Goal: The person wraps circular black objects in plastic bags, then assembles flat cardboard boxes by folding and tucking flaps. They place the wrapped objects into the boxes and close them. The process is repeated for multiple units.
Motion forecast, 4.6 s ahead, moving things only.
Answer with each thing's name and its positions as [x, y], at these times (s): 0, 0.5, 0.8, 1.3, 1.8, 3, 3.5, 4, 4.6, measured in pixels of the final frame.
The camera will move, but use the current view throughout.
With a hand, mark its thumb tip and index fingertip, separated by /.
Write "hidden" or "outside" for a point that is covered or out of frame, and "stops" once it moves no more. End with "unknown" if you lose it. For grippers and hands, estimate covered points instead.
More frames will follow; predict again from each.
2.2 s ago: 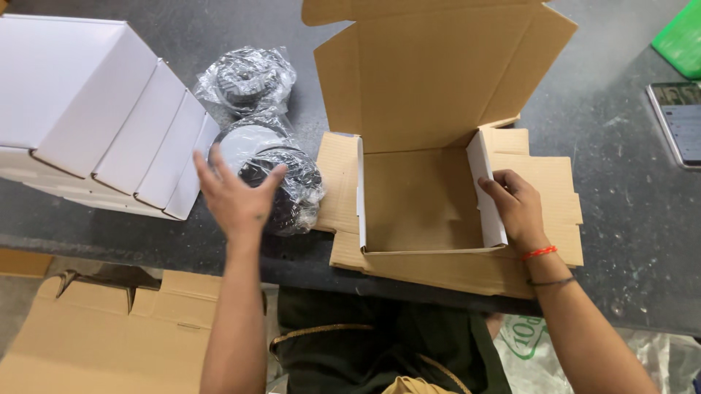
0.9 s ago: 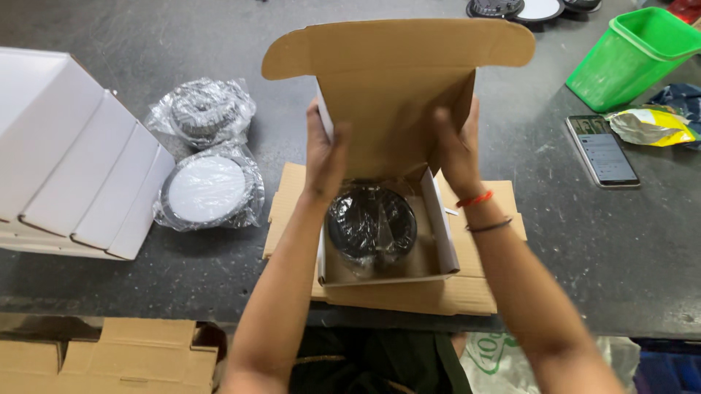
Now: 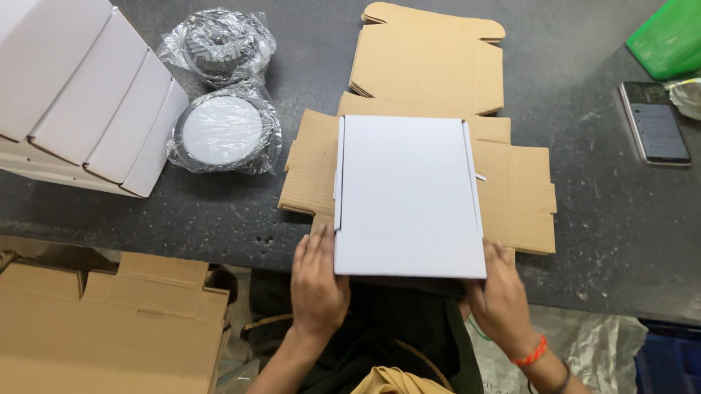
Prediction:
white cardboard mailer box: [407, 197] [411, 123] [409, 124] [408, 128] [444, 162] outside outside outside outside
white cardboard mailer box: [493, 186] [493, 186] [493, 186] [493, 186] [493, 186] [493, 186] [493, 186] [493, 186] [413, 172]
left hand: [338, 249]/[329, 218] [300, 88]/[293, 113] [332, 96]/[320, 71] [364, 163]/[352, 123] [393, 187]/[392, 154] outside outside [259, 170]/[242, 166] [283, 194]/[285, 183]
right hand: [465, 267]/[481, 235] [516, 106]/[525, 97] [506, 107]/[523, 135] [460, 153]/[484, 111] [500, 198]/[504, 172] [498, 201]/[488, 205] [500, 202]/[488, 206] [530, 182]/[534, 187] [562, 218]/[559, 196]

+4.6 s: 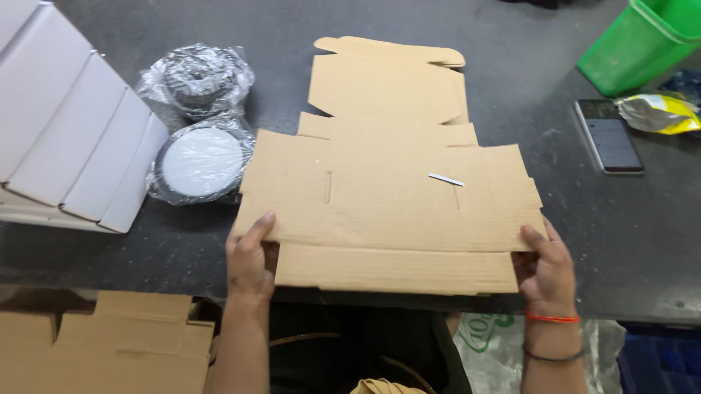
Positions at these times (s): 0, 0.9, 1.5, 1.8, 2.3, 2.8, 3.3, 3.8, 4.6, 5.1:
white cardboard mailer box: [391, 192] [416, 184] [409, 196] [386, 197] [379, 214] [383, 201] [389, 211] [401, 213] [373, 209] [384, 208]
left hand: [266, 220]/[267, 208] [359, 229]/[359, 188] [331, 215]/[333, 200] [337, 227]/[324, 193] [317, 242]/[309, 216] [316, 223]/[318, 190] [341, 206]/[317, 185] [382, 227]/[360, 185] [300, 70]/[312, 92] [317, 71]/[329, 90]
right hand: [533, 227]/[530, 206] [441, 245]/[446, 214] [388, 289]/[389, 257] [385, 249]/[383, 247] [324, 132]/[335, 139] [332, 179]/[340, 169] [395, 188]/[393, 191] [445, 191]/[474, 171] [361, 322]/[376, 267] [402, 289]/[397, 279]

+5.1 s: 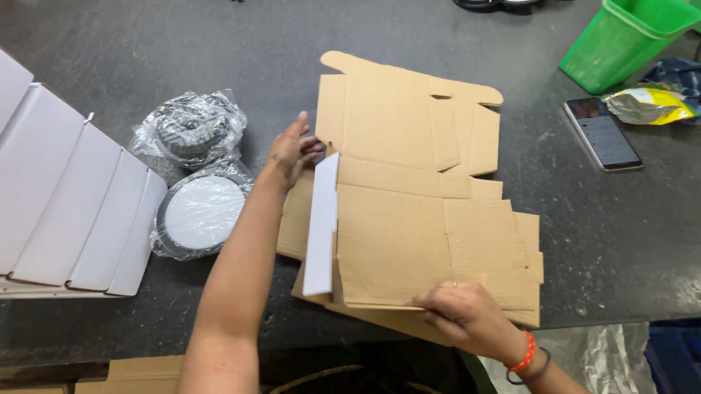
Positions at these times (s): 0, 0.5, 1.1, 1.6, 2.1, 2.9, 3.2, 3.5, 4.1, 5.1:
white cardboard mailer box: [392, 235] [393, 236] [395, 244] [381, 236] [380, 239] [372, 239] [372, 233] [371, 233] [367, 225] [380, 220]
plastic-wrapped round black light: [205, 213] [205, 213] [205, 213] [205, 213] [205, 213] [205, 213] [205, 213] [205, 213] [205, 213] [191, 203]
left hand: [308, 105]/[321, 119] [301, 149]/[340, 165] [335, 207]/[329, 183] [320, 225]/[309, 205] [381, 253]/[357, 220] [450, 305]/[424, 289] [459, 297]/[433, 285] [458, 298]/[436, 281] [463, 266]/[425, 223] [195, 192]/[168, 171]
right hand: [421, 316]/[414, 305] [410, 314]/[410, 304] [400, 309]/[399, 301] [366, 309]/[365, 303] [466, 213]/[473, 196] [465, 214]/[487, 191] [471, 198]/[486, 182] [478, 190]/[483, 175] [407, 186]/[416, 170] [455, 200]/[455, 205]

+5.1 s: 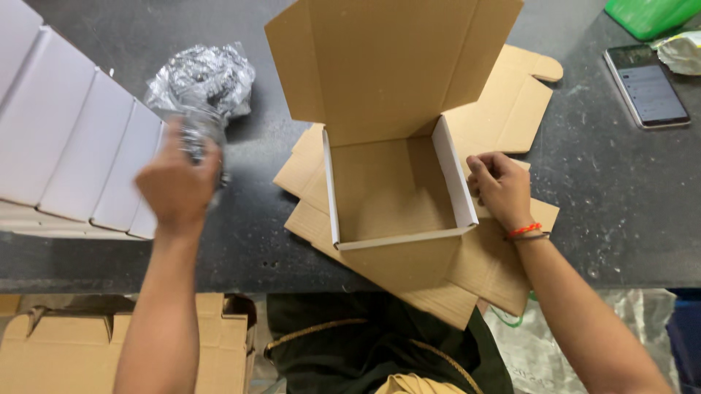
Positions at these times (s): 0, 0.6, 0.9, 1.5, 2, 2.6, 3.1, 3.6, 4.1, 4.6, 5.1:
white cardboard mailer box: [392, 181] [389, 178] [395, 188] [396, 173] [397, 200] [399, 200] [395, 105] [392, 109] [398, 115] [389, 3] outside
plastic-wrapped round black light: [197, 148] [386, 189] [386, 189] [386, 189] hidden hidden hidden hidden hidden hidden hidden
left hand: [207, 144]/[182, 122] [342, 145]/[325, 135] [338, 144]/[335, 135] [327, 94]/[333, 69] [394, 225]/[369, 170] [344, 259]/[329, 238] [293, 104]/[289, 117] [352, 126]/[327, 57] [348, 133]/[339, 114] [309, 89]/[317, 74] outside
right hand: [471, 160]/[471, 166] [452, 142]/[451, 131] [433, 143]/[426, 122] [470, 74]/[467, 46] [432, 228]/[414, 183] [495, 263]/[485, 234] [500, 63]/[519, 82] [465, 79]/[479, 40] [455, 112]/[466, 90] [537, 169]/[534, 158] [511, 175]/[499, 176]

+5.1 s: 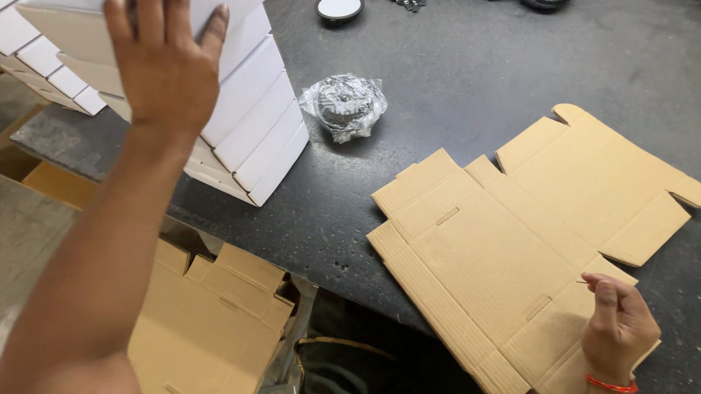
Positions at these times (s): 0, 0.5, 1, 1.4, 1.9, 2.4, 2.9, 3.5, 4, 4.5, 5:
white cardboard mailer box: [498, 257] [498, 257] [506, 263] [494, 245] [481, 268] [507, 248] [498, 242] [494, 249] [480, 269] [474, 275] [477, 254]
left hand: [205, 35]/[181, 4] [195, 63]/[179, 37] [383, 235]/[365, 214] [330, 246]/[330, 231] [351, 259]/[334, 235] [354, 235]/[337, 219] [454, 268]/[458, 228] [424, 252]/[426, 235] [406, 273]/[405, 241] [395, 276]/[391, 255] [402, 259]/[403, 234]
right hand: [607, 283]/[591, 279] [665, 386]/[691, 393] [616, 355]/[636, 343] [645, 359]/[674, 341] [625, 349]/[641, 336] [669, 339]/[678, 315] [523, 302]/[536, 262] [462, 339]/[464, 305] [433, 192]/[433, 193] [430, 177]/[432, 184] [414, 214]/[422, 211]

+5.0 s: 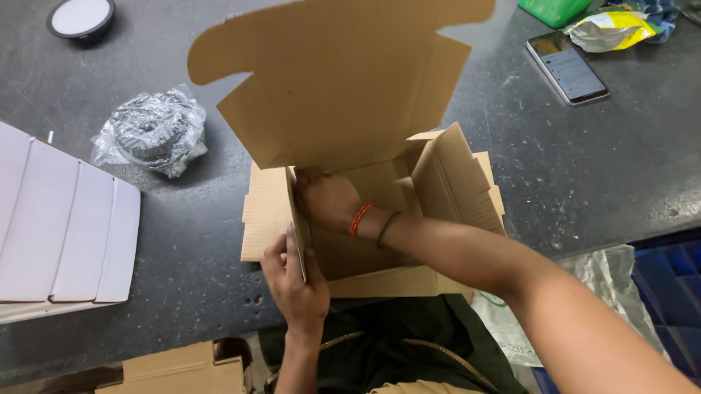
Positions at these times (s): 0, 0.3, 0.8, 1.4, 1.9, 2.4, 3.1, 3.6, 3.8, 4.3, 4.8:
white cardboard mailer box: [361, 208] [370, 212] [384, 211] [370, 204] [367, 201] [365, 206] [358, 208] [359, 206] [359, 204] [355, 199] [366, 196]
left hand: [308, 249]/[294, 227] [329, 269]/[328, 227] [328, 220]/[298, 211] [322, 171]/[292, 155] [311, 208]/[293, 194] [373, 218]/[340, 198] [437, 255]/[407, 252] [441, 252]/[412, 249] [445, 237]/[416, 239] [452, 222]/[424, 215] [246, 173]/[227, 153]
right hand: [301, 198]/[306, 190] [348, 213]/[349, 204] [378, 194]/[380, 187] [370, 279]/[388, 266] [368, 269]/[398, 257] [445, 170]/[440, 171] [413, 172]/[423, 171] [435, 155]/[425, 141] [431, 123]/[413, 122] [406, 165]/[416, 143] [430, 148]/[429, 153]

